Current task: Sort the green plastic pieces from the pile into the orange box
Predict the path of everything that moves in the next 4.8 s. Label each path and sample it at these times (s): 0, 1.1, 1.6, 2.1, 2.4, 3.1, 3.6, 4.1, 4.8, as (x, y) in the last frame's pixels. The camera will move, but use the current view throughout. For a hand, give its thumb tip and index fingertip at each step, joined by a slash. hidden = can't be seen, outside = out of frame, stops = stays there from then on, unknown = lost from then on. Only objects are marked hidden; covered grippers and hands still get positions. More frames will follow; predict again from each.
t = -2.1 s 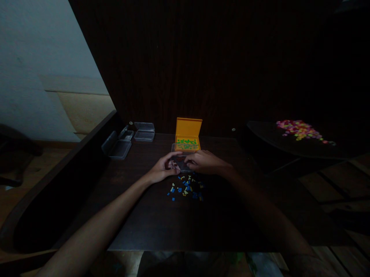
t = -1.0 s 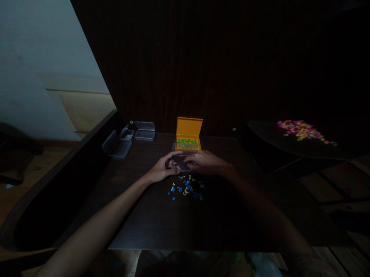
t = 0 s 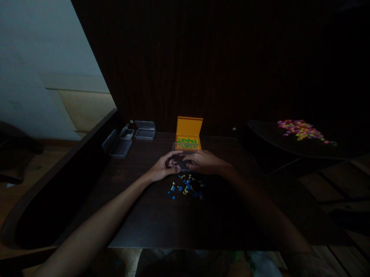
right hand: (188, 165)/(184, 165) (188, 165)/(182, 163) (192, 165)/(186, 167) (191, 166)/(190, 170) (190, 166)/(188, 170) (191, 166)/(193, 173) (191, 166)/(188, 169) (192, 165)/(186, 167) (196, 163)/(191, 165)

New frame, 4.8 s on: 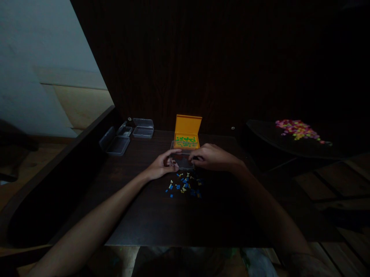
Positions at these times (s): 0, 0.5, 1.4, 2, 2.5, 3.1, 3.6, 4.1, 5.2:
right hand: (195, 162)/(190, 164) (198, 181)/(193, 178) (194, 182)/(190, 180) (193, 182)/(192, 182) (193, 166)/(192, 166) (185, 163)/(186, 164) (187, 159)/(186, 161) (187, 163)/(184, 165) (190, 160)/(186, 163)

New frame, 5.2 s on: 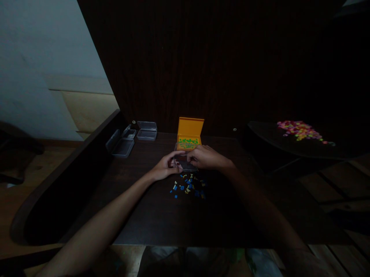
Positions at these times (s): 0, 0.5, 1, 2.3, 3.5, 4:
right hand: (193, 161)/(189, 164) (189, 162)/(189, 164) (196, 163)/(187, 167) (199, 159)/(193, 160) (194, 177)/(188, 174) (191, 176)/(189, 177)

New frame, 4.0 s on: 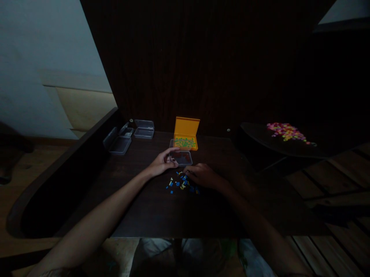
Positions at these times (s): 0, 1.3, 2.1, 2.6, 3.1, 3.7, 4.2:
right hand: (187, 174)/(185, 175) (185, 163)/(187, 168) (185, 159)/(184, 161) (186, 163)/(185, 166) stops

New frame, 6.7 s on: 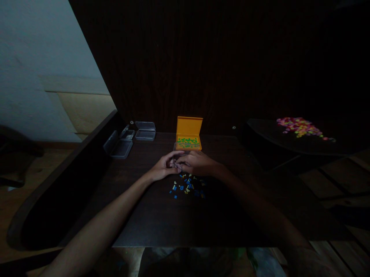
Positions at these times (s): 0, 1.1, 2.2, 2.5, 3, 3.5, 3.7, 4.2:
right hand: (180, 166)/(178, 168) (182, 161)/(176, 161) (199, 152)/(192, 153) (210, 152)/(206, 152) (202, 177)/(197, 176) (201, 179)/(195, 179) (201, 178)/(196, 178) (199, 180)/(196, 178)

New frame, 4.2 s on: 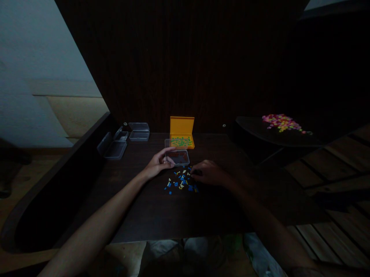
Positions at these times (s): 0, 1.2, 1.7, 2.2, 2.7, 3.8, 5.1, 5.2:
right hand: (193, 177)/(191, 175) (183, 160)/(182, 160) (190, 160)/(188, 161) (187, 169)/(188, 170) (189, 166)/(188, 168) (178, 158)/(174, 159) (185, 159)/(180, 161) (184, 158)/(179, 161)

